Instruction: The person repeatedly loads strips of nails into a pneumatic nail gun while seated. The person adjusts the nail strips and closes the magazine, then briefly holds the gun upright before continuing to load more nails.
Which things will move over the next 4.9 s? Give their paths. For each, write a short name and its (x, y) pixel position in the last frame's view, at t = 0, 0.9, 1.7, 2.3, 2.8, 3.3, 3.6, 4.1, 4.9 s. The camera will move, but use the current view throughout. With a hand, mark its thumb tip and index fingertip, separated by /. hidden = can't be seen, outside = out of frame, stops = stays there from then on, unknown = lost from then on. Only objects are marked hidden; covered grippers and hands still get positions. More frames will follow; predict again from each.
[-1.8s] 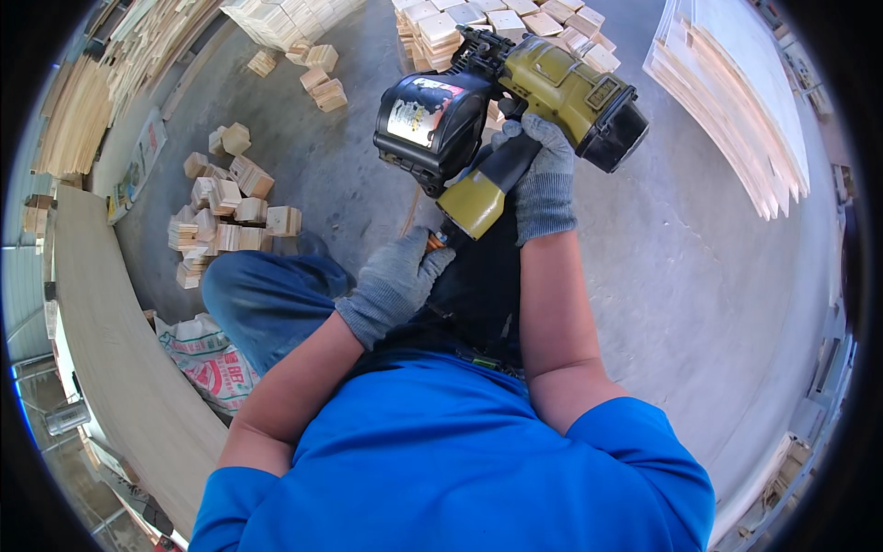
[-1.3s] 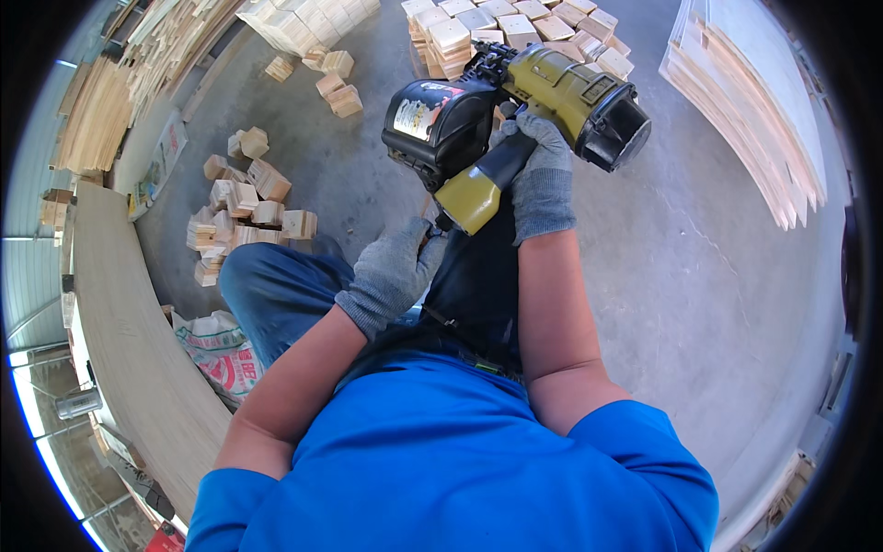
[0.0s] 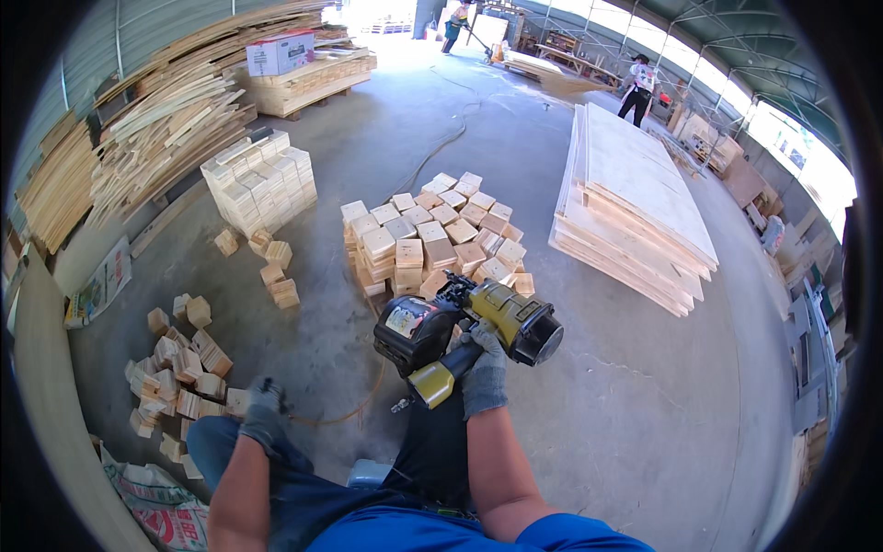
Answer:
olive and black coil nail gun: (465, 328) (480, 339) (486, 345) (469, 355) (472, 358) (455, 359) (470, 368) (488, 390) (495, 391)
orange air hose with coupler: (324, 421) (328, 319) stops
left hand: (276, 379)/(275, 382) (271, 378)/(270, 371) (373, 429)/(369, 421) (394, 328)/(414, 335) (421, 341)/(426, 342) (397, 355)/(403, 352) (408, 352)/(420, 353) (424, 357)/(437, 338) (482, 378)/(485, 355)
right hand: (473, 332)/(472, 321) (493, 339)/(492, 325) (507, 360)/(492, 335) (504, 368)/(482, 337) (509, 372)/(482, 337) (493, 366)/(470, 334) (507, 370)/(492, 346) (523, 405)/(509, 376) (509, 409)/(505, 392)

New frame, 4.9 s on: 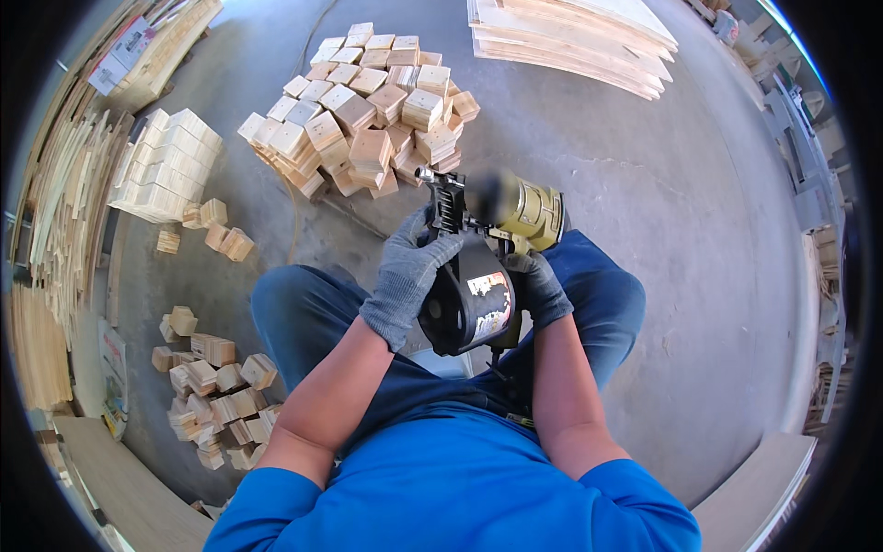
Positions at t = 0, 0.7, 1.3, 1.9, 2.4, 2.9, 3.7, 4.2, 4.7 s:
olive and black coil nail gun: (483, 246) (472, 257) (499, 233) (478, 194) (468, 210) (466, 241) (440, 280) (435, 279) (432, 280)
left hand: (458, 242)/(451, 210) (443, 250)/(437, 224) (461, 220)/(464, 183) (445, 171)/(441, 158) (446, 184)/(449, 171) (442, 223)/(445, 210) (419, 266)/(420, 259) (410, 261)/(410, 264) (410, 263)/(412, 265)
right hand: (508, 260)/(497, 239) (489, 272)/(496, 265) (511, 250)/(516, 250) (496, 208)/(501, 209) (485, 236)/(481, 229) (478, 255)/(476, 245) (451, 292)/(452, 289) (465, 269)/(476, 261) (427, 260)/(448, 235)

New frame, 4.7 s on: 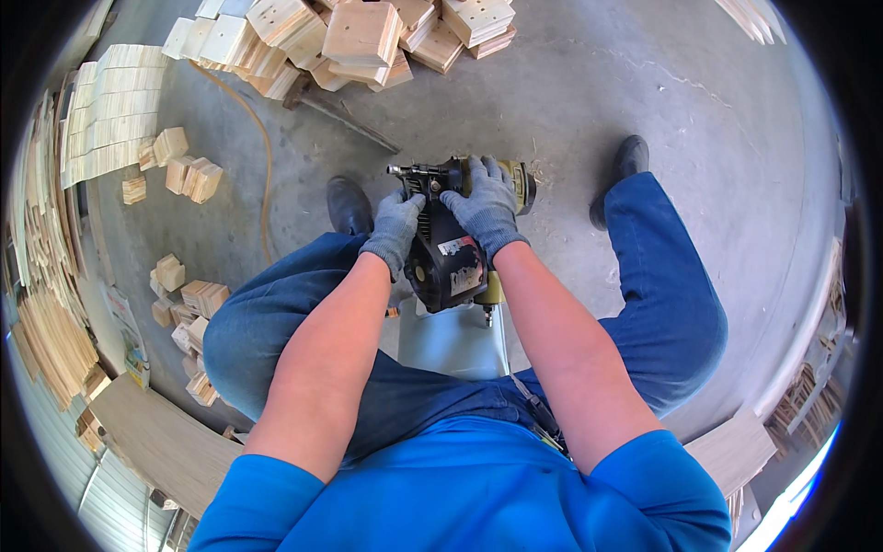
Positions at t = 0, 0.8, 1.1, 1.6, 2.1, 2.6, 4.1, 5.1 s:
right hand: (446, 197)/(477, 158) (451, 196)/(462, 167) (450, 197)/(460, 167) (469, 201)/(485, 162) (451, 216)/(459, 202) (454, 220)/(448, 201) (460, 190)/(461, 171) (498, 219)/(504, 213)

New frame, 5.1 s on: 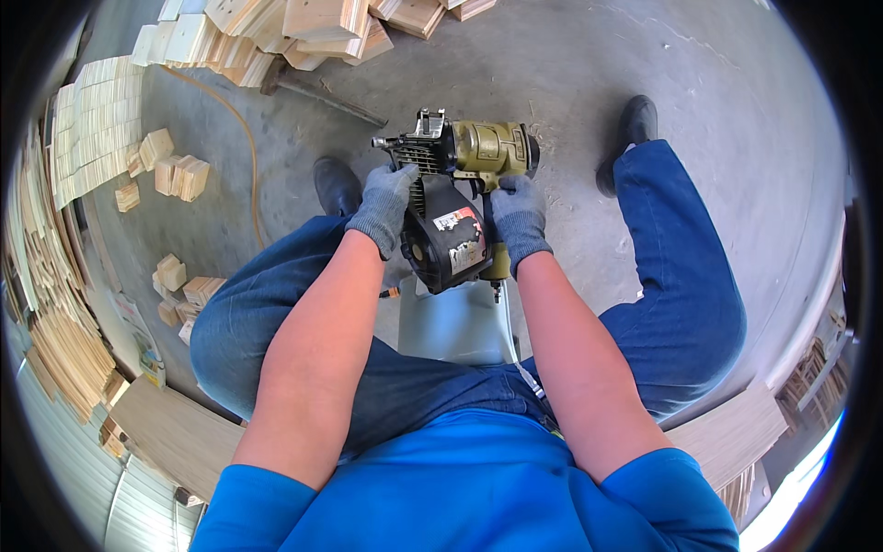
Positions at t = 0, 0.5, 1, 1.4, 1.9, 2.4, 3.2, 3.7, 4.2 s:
olive and black coil nail gun: (461, 186) (459, 188) (454, 186) (456, 186) (461, 176) (479, 161) (486, 159) stops
left hand: (413, 166)/(415, 168) (411, 168)/(415, 169) (404, 174)/(406, 174) (404, 180)/(405, 182) (412, 163)/(418, 167) (432, 151)/(438, 150) (431, 157)/(436, 152) (440, 156)/(429, 146) (448, 157)/(438, 146)
right hand: (498, 190)/(505, 182) (502, 196)/(495, 216) (491, 190)/(484, 217) (491, 191)/(485, 216) (497, 180)/(496, 210) (513, 169)/(512, 199) (514, 175)/(522, 197) (517, 168)/(531, 194) (524, 168)/(538, 192)

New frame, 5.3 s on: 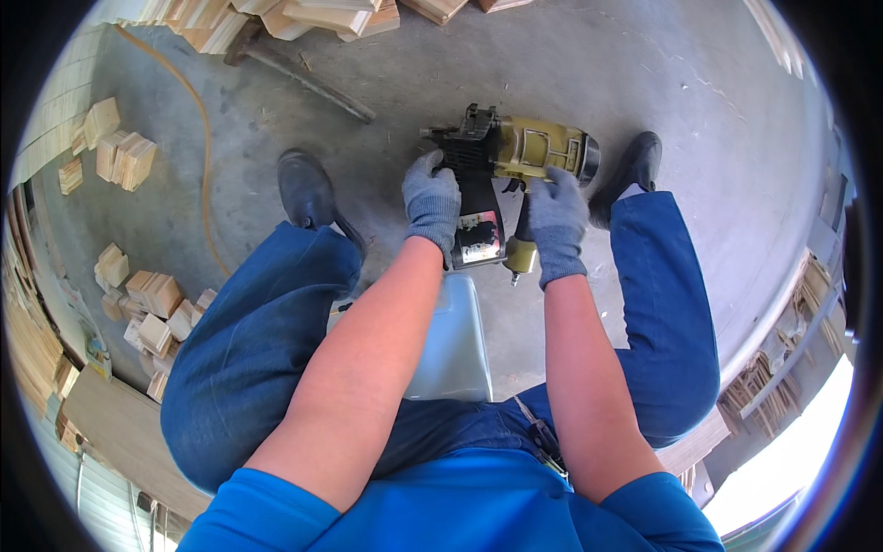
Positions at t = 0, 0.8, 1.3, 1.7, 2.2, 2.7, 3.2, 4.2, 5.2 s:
olive and black coil nail gun: (505, 168) (504, 165) (505, 167) (503, 171) (510, 182) (534, 154) stops
coiled strip of nails: hidden (467, 169) (463, 170) (462, 201) (473, 209) (478, 191) (486, 185) (491, 181) (494, 196)
left hand: (443, 170)/(436, 152) (444, 176)/(436, 164) (435, 173)/(433, 165) (432, 166)/(429, 164) (448, 178)/(469, 185) (446, 169)/(458, 177) (447, 165)/(451, 173) (473, 161)/(453, 142) (486, 195)/(486, 181)
right hand: (533, 177)/(550, 169) (484, 184)/(504, 184) (458, 196)/(494, 192) (478, 216)/(508, 201) (513, 305)/(537, 314) (488, 173)/(507, 171) (500, 168)/(507, 167) (501, 184)/(499, 176) (506, 203)/(506, 204)

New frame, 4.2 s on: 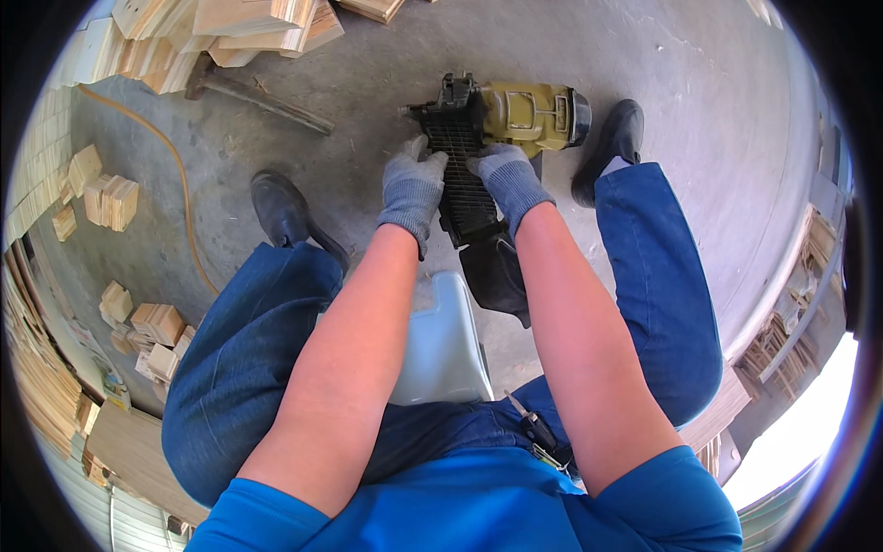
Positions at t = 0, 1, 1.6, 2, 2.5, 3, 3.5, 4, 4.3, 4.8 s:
coiled strip of nails: (464, 172) (466, 188) (475, 206) (480, 229) (487, 246) (490, 247) (487, 245) (495, 262) (493, 256) (506, 257)
left hand: (439, 155)/(418, 138) (455, 188)/(455, 173) (464, 214)/(439, 177) (487, 219)/(487, 204) (491, 226)/(488, 217) (491, 221)/(488, 213) (484, 214)/(480, 211) (501, 247)/(500, 227) (498, 244)/(497, 231) (502, 243)/(507, 232)
right hand: (475, 174)/(473, 166) (478, 194)/(480, 194) (487, 231)/(488, 219) (490, 248)/(492, 229) (510, 239)/(510, 224) (517, 244)/(515, 229) (522, 235)/(514, 222) (523, 242)/(521, 232) (514, 238)/(511, 231) (534, 231)/(530, 225)

